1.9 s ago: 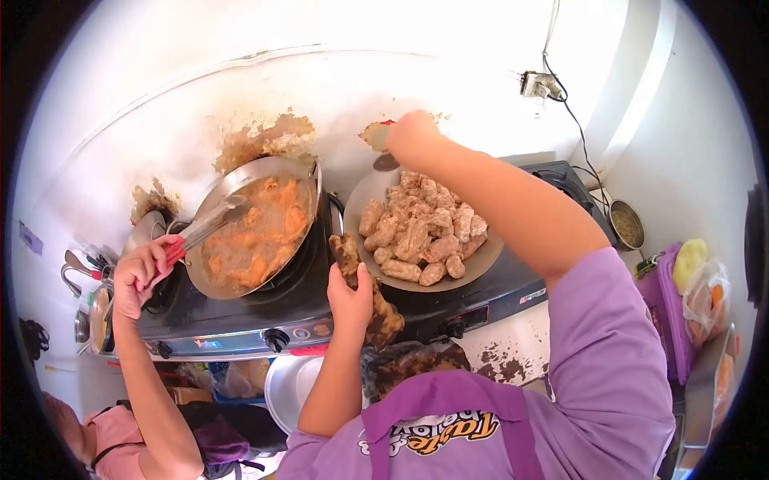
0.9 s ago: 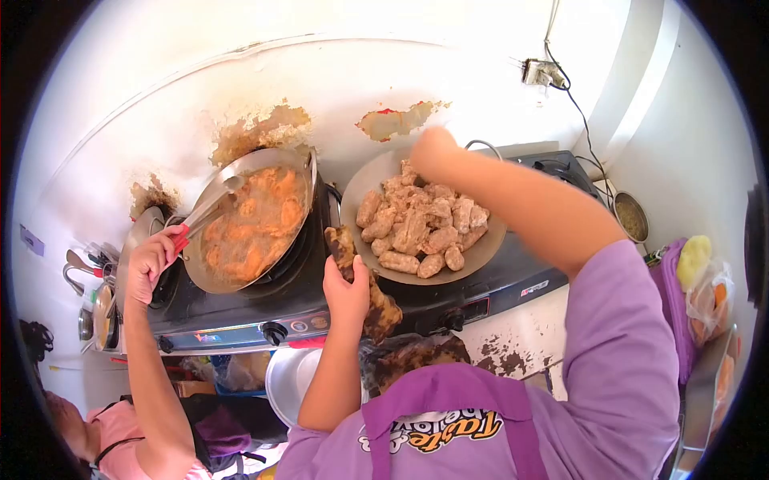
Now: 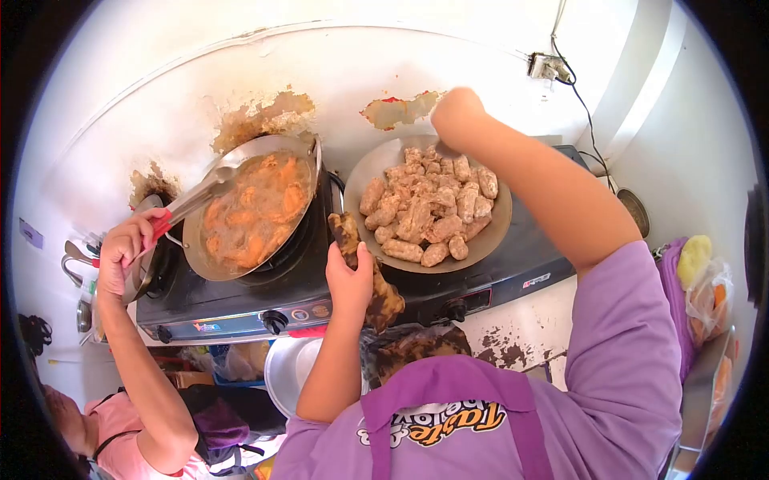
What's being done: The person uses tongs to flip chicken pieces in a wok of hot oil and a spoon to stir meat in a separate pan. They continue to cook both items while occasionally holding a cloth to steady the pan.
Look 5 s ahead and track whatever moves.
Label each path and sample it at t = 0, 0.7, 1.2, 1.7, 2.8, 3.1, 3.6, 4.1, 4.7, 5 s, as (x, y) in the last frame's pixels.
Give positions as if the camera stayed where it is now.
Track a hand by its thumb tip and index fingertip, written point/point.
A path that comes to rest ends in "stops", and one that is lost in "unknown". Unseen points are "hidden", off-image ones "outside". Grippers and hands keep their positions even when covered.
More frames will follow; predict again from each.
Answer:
metal spoon: (446, 148) (458, 135) (416, 149) (373, 166) (416, 174) (420, 175) (426, 177) (394, 177) (404, 185) (375, 185)
right hand: (460, 139)/(461, 141) (470, 136)/(471, 132) (459, 178)/(460, 179) (400, 150)/(400, 151) (450, 165)/(449, 165) (425, 179)/(424, 180) (454, 167)/(454, 168) (425, 171)/(422, 166) (422, 172)/(418, 167) (396, 173)/(396, 169)

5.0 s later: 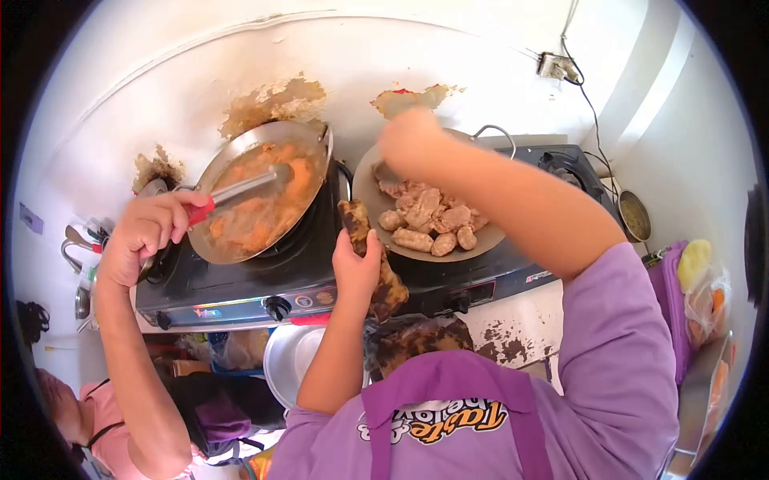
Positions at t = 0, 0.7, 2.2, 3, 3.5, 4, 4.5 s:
metal spoon: (386, 172) (395, 163) (392, 182) hidden hidden (465, 163) hidden
right hand: (407, 161)/(407, 157) (416, 154)/(416, 154) (419, 175)/(417, 174) (434, 246)/(434, 244) (414, 196)/(410, 192) (505, 144)/(498, 142) (479, 156)/(477, 159)

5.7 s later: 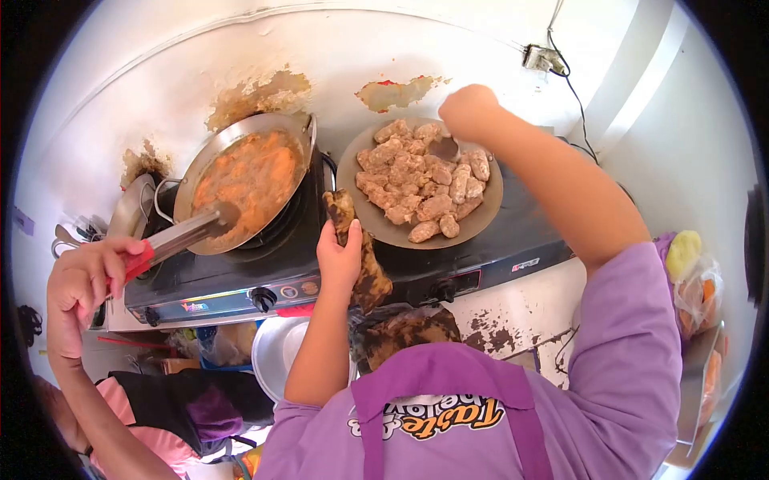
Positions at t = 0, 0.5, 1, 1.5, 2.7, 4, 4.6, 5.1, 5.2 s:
metal spoon: (445, 146) (436, 143) hidden hidden (437, 172) hidden hidden hidden hidden
right hand: (466, 129)/(466, 130) (465, 137)/(466, 138) (439, 184)/(448, 177) (457, 190)/(456, 190) (465, 173)/(464, 169) (486, 165)/(485, 163) (455, 225)/(454, 224) (405, 204)/(401, 203) (419, 191)/(413, 188)

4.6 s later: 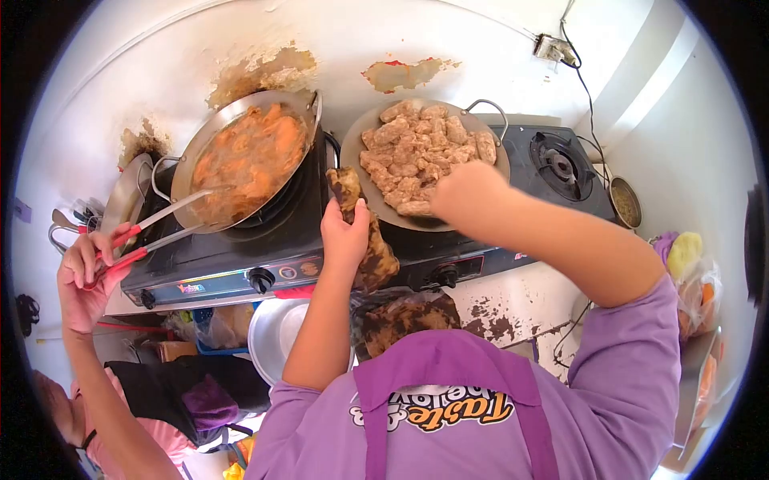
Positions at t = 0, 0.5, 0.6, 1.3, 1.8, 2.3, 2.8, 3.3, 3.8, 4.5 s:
metal spoon: hidden hidden hidden (453, 157) (462, 145) (470, 135) (457, 109) (484, 103) (445, 101) hidden
right hand: (463, 207)/(462, 206) (411, 184)/(407, 183) (426, 171)/(421, 168) (476, 142)/(474, 141) (484, 143)/(483, 143) (488, 127)/(490, 128) (484, 111)/(489, 108) (508, 97)/(508, 97) (462, 92)/(465, 95) (444, 107)/(440, 108)

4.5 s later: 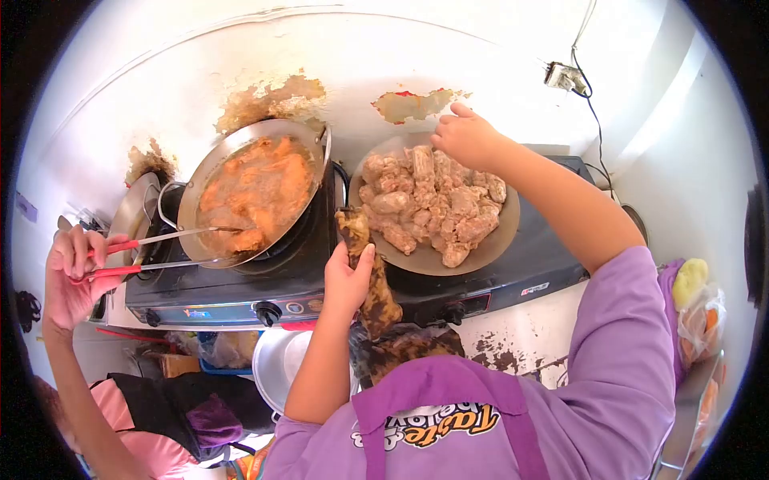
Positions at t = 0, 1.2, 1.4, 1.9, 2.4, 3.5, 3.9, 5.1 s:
metal spoon: hidden (436, 185) (443, 187) (459, 194) (475, 200) (484, 158) (482, 178) (406, 184)
right hand: (455, 145)/(451, 146) (492, 181)/(492, 181) (496, 215)/(495, 214) (494, 212)/(493, 211) (517, 187)/(517, 185) (509, 148)/(508, 148) (503, 168)/(502, 167) (427, 162)/(429, 162)

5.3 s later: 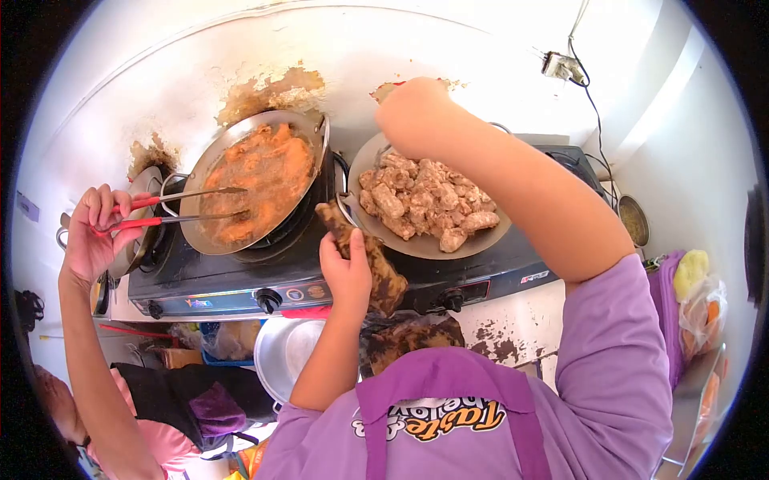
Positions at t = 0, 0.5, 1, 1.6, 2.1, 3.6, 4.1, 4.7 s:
metal spoon: (383, 152) (404, 164) (422, 174) (434, 184) (432, 193) (474, 190) (474, 183) (457, 198)
left hand: (354, 231)/(344, 230) (337, 220)/(358, 213) (344, 220)/(358, 216) (362, 219)/(362, 212) stops
right hand: (409, 134)/(411, 133) (381, 207)/(380, 202) (465, 153)/(468, 154) (464, 172)/(463, 173) (467, 185)/(469, 185) (512, 190)/(511, 186) (503, 176)/(502, 175) (479, 186)/(480, 183)

